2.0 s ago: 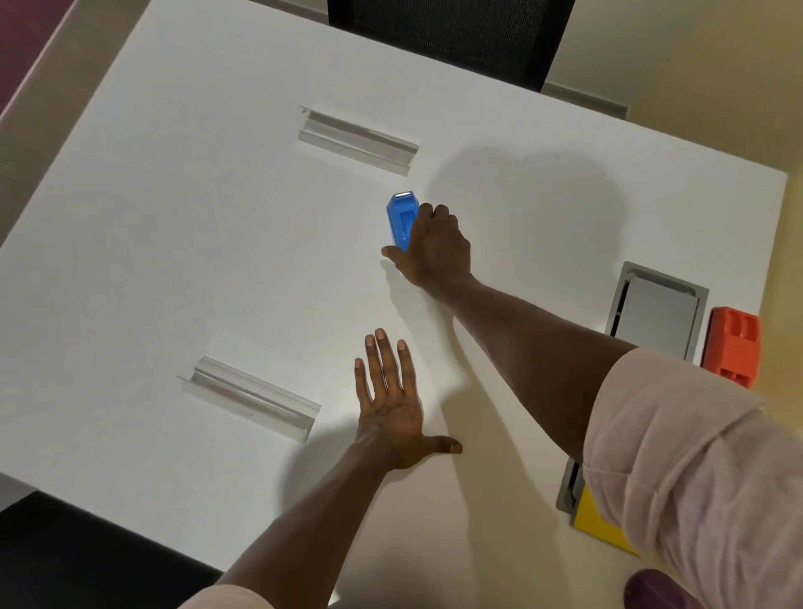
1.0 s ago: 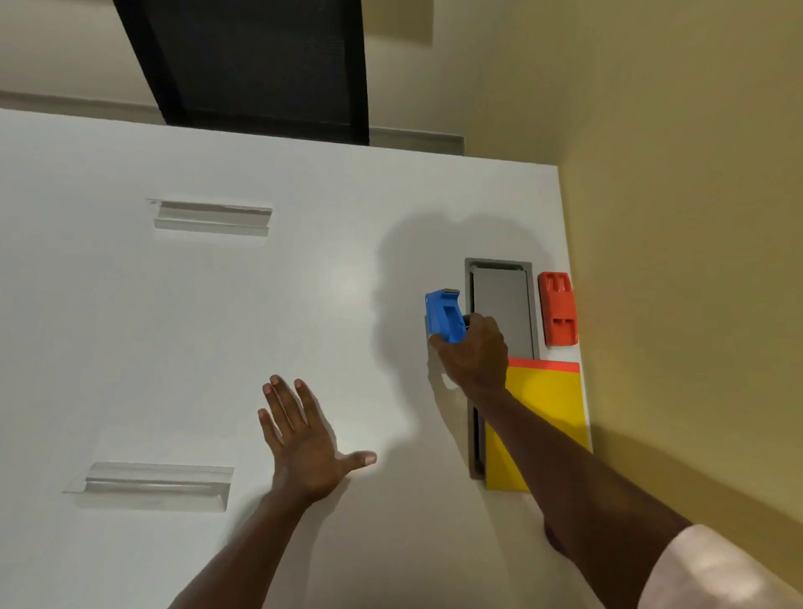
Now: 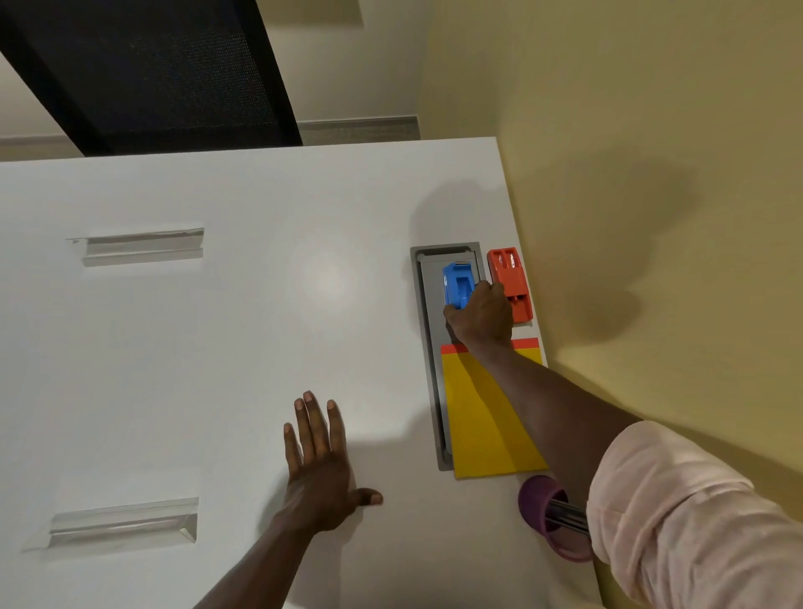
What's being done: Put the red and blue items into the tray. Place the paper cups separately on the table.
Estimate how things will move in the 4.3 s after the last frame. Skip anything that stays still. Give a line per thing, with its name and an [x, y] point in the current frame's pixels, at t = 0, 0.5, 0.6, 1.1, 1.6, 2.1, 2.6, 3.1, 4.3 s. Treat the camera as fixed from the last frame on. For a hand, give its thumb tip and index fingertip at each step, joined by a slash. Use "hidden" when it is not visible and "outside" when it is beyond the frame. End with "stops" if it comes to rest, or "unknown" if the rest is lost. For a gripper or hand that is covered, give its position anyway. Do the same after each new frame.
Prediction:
left hand: [388, 499]/[325, 407] [390, 496]/[326, 404] [391, 495]/[323, 403] [369, 491]/[343, 461] [442, 605]/[434, 551] outside/[532, 606] outside/[558, 592] outside outside
right hand: [448, 303]/[475, 294] [450, 311]/[477, 297] [455, 315]/[481, 297] [499, 380]/[513, 365] outside outside outside outside outside

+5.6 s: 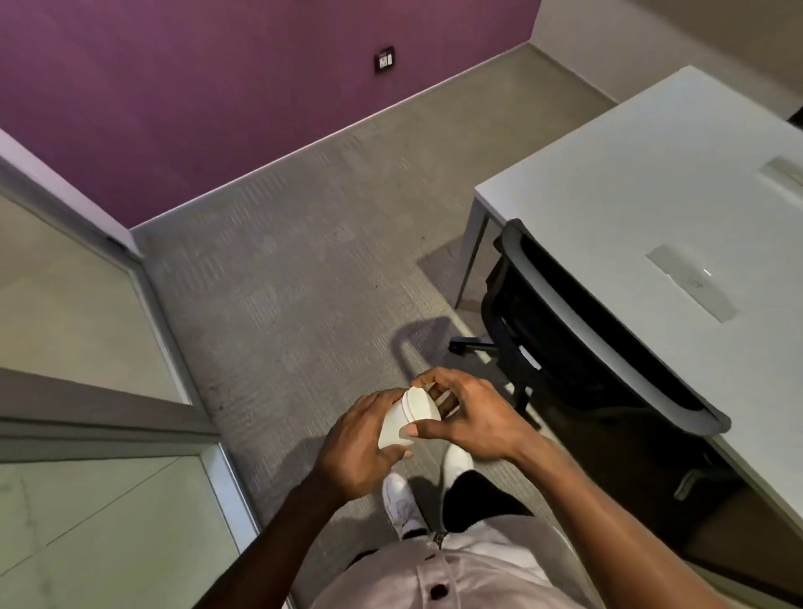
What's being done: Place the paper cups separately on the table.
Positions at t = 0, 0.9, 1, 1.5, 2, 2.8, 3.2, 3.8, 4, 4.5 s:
white paper cup: [419, 407] [342, 168] [344, 146] [366, 63] [449, 47] [593, 58] [616, 96] [624, 138] [631, 170] [647, 207]
white paper cup: [397, 427] [316, 196] [314, 173] [323, 87] [404, 43] [554, 37] [613, 30] [654, 52] [661, 62] [659, 80]
left hand: [408, 448]/[405, 392] [329, 209]/[317, 171] [326, 189]/[316, 151] [321, 101]/[326, 70] [397, 56]/[413, 30] [539, 47]/[569, 29] [596, 33]/[631, 30] [636, 52]/[674, 55] [644, 61]/[681, 65] [642, 78]/[679, 86]
right hand: [406, 430]/[416, 389] [345, 155]/[348, 135] [347, 136]/[352, 116] [372, 43]/[383, 37] [454, 22]/[470, 30] [598, 22]/[625, 49] [619, 64]/[645, 84] [631, 104]/[650, 126] [637, 136]/[656, 158] [648, 176]/[671, 194]

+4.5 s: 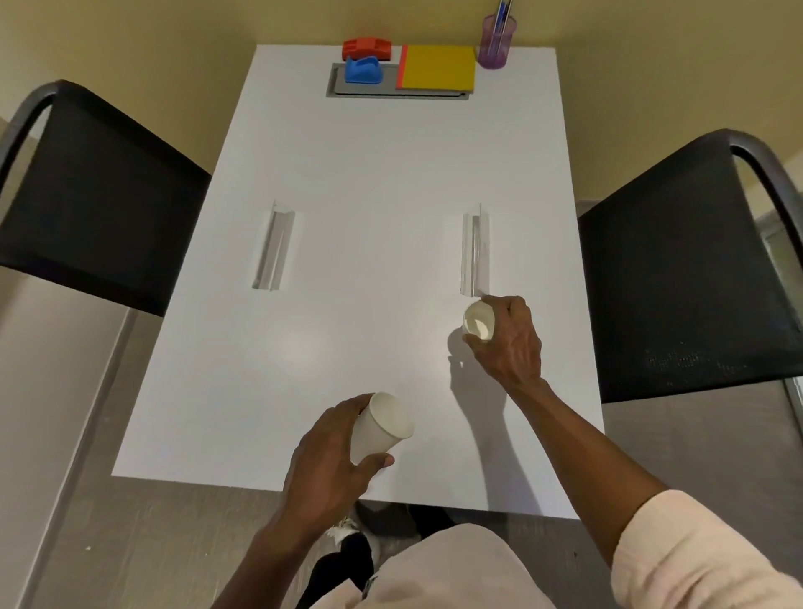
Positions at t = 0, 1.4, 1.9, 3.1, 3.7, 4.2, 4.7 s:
white paper cup: [379, 428] [306, 431] [152, 434] [193, 323] [214, 305] [221, 302] [205, 306]
left hand: [391, 454]/[370, 397] [323, 452]/[297, 403] [190, 457]/[173, 404] [175, 455]/[154, 368] stops
right hand: [468, 341]/[484, 303] [342, 385]/[366, 345] [151, 435]/[186, 381] [188, 341]/[219, 302] [205, 323]/[235, 290] [213, 323]/[240, 284] [192, 354]/[243, 316]

